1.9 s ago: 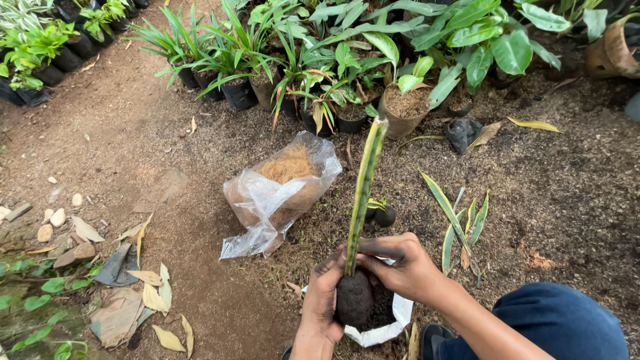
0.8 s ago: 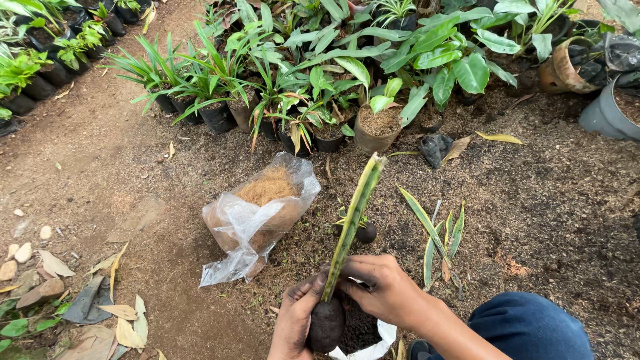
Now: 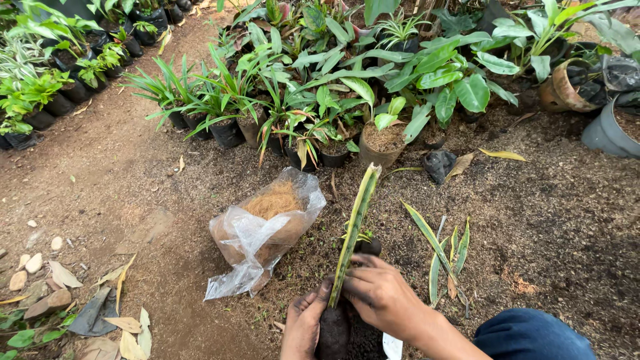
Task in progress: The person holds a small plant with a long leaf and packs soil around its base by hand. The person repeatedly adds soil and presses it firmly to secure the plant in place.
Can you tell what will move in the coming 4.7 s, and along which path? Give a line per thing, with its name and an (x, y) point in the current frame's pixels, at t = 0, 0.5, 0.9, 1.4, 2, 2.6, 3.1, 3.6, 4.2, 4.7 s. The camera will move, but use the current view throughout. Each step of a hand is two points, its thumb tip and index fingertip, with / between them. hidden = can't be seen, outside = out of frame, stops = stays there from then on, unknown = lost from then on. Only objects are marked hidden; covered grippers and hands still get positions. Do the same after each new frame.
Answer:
snake plant leaf with soil ball: (340, 275) (353, 282) (353, 283) (351, 279) (364, 287) (359, 280) (360, 284) (356, 287) stops
left hand: (325, 282)/(336, 287) (336, 286)/(347, 291) (335, 289)/(344, 293) (331, 286)/(342, 291) (330, 276)/(339, 291) (340, 281)/(349, 286) (339, 282)/(350, 293) (341, 289)/(354, 287) (334, 283)/(347, 297) (341, 292)/(346, 293)
right hand: (348, 296)/(338, 282) (352, 303)/(337, 279) (358, 300)/(342, 277) (349, 303)/(333, 279) (356, 298)/(341, 277) (357, 297)/(346, 278) (354, 297)/(342, 284) (356, 303)/(344, 285) (352, 300)/(340, 280) (358, 305)/(343, 286)

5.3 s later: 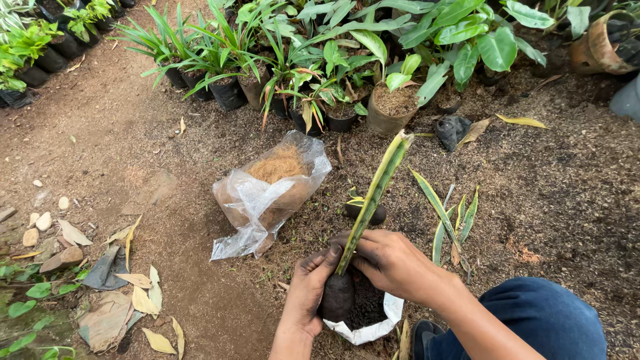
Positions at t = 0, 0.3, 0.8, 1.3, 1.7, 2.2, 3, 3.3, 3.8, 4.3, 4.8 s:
snake plant leaf with soil ball: (351, 245) (355, 250) (356, 250) (355, 250) (350, 245) (362, 252) (365, 254) (361, 249) (335, 236) (348, 240) (307, 239)
left hand: (335, 249)/(347, 257) (340, 255)/(348, 257) (339, 254)/(347, 256) (338, 253)/(345, 260) (336, 251)/(346, 256) (341, 255)/(346, 256) (340, 249)/(350, 258) (339, 251)/(351, 259) (347, 261)/(347, 244) (365, 262)/(363, 258) (358, 259)/(339, 240)
right hand: (355, 268)/(338, 239) (356, 266)/(342, 244) (356, 270)/(338, 242) (360, 269)/(344, 249) (352, 265)/(339, 241) (362, 261)/(349, 247) (362, 265)/(346, 243) (360, 263)/(348, 245) (369, 223)/(355, 235) (371, 239)/(340, 248) (378, 227)/(361, 242)

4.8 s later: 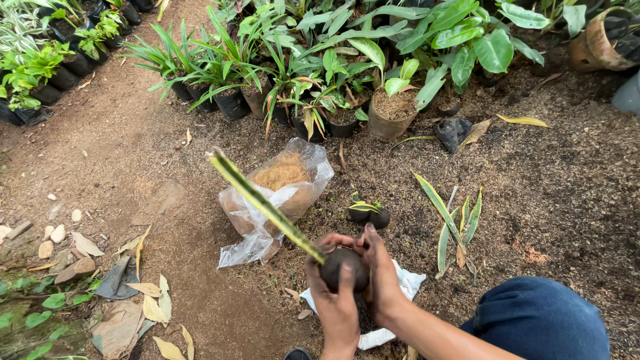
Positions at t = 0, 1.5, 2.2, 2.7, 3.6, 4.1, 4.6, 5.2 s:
snake plant leaf with soil ball: (303, 243) (299, 254) (310, 259) (307, 246) (293, 246) (289, 232) (304, 233) (305, 230)
left hand: (352, 261)/(334, 243) (339, 268)/(335, 235) (334, 260)/(344, 265) (363, 272)/(344, 244) (330, 256)/(332, 250) (310, 245)/(321, 246) (329, 253)/(339, 247) (334, 257)/(336, 250)
right hand: (373, 230)/(357, 245) (374, 237)/(350, 218) (337, 296)/(347, 265) (394, 219)/(355, 232) (343, 232)/(329, 236) (339, 259)/(339, 249) (341, 261)/(339, 249) (345, 269)/(340, 248)

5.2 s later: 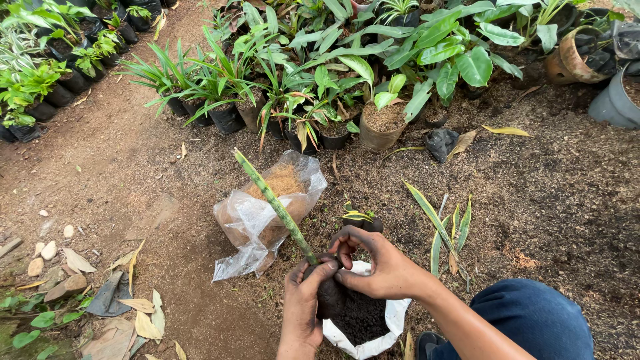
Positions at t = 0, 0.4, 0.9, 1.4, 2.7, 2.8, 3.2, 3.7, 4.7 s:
snake plant leaf with soil ball: (300, 240) (298, 239) (277, 239) (293, 232) (290, 233) (294, 233) (289, 232) (291, 234) (285, 235)
left hand: (329, 265)/(331, 259) (327, 264)/(328, 257) (294, 256)/(306, 250) (300, 254)/(317, 246) (308, 262)/(316, 249) (311, 259)/(319, 250) (300, 260)/(315, 250) (319, 263)/(320, 251) (303, 259)/(312, 251)
right hand: (339, 277)/(335, 256) (338, 272)/(337, 242) (367, 278)/(325, 212) (336, 271)/(321, 213) (336, 283)/(319, 215) (337, 288)/(317, 220) (331, 282)/(316, 220) (342, 291)/(317, 226) (368, 272)/(331, 203)

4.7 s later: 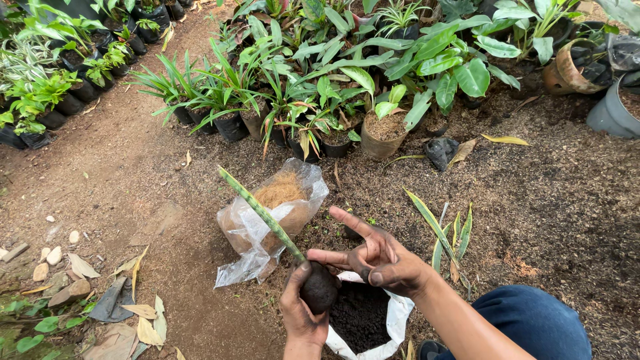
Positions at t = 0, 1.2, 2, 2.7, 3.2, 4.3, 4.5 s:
snake plant leaf with soil ball: (286, 241) (302, 241) (309, 231) (319, 218) (315, 225) stops
left hand: (304, 265)/(313, 257) (326, 271)/(321, 249) (290, 268)/(290, 245) (372, 292)/(338, 240) (372, 296)/(344, 246) (376, 303)/(351, 252) (376, 307)/(349, 249)
right hand: (368, 277)/(332, 209) (328, 280)/(311, 246) (319, 282)/(322, 243) (338, 268)/(325, 221) (341, 285)/(322, 222) (341, 275)/(320, 229) (338, 280)/(320, 230)

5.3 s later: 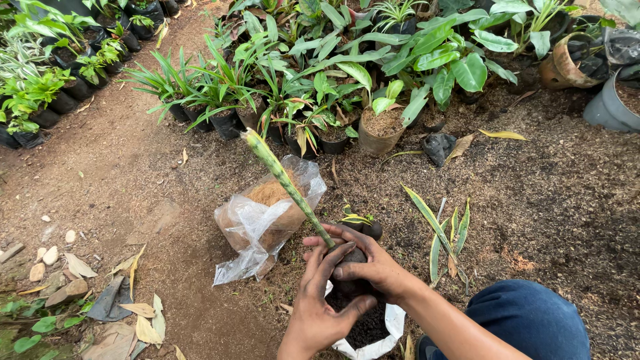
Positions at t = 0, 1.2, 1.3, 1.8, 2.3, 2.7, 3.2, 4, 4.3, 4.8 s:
snake plant leaf with soil ball: (315, 222) (302, 222) (298, 229) (276, 249) (280, 249) (293, 239) (293, 238) (297, 242) (299, 240) (304, 248)
left hand: (371, 302)/(346, 245) (303, 268)/(297, 228) (319, 263)/(303, 239) (308, 268)/(309, 258) (316, 267)/(317, 250) (324, 269)/(324, 260) (324, 270)/(325, 260) (327, 273)/(329, 261) (331, 271)/(329, 261) (340, 281)/(335, 268)
right hand: (340, 273)/(320, 224) (339, 273)/(322, 217) (354, 269)/(322, 215) (310, 311)/(298, 249) (335, 233)/(326, 249) (362, 299)/(357, 289) (357, 296)/(355, 290) (360, 304)/(357, 292) (336, 316)/(329, 308) (353, 293)/(349, 293)

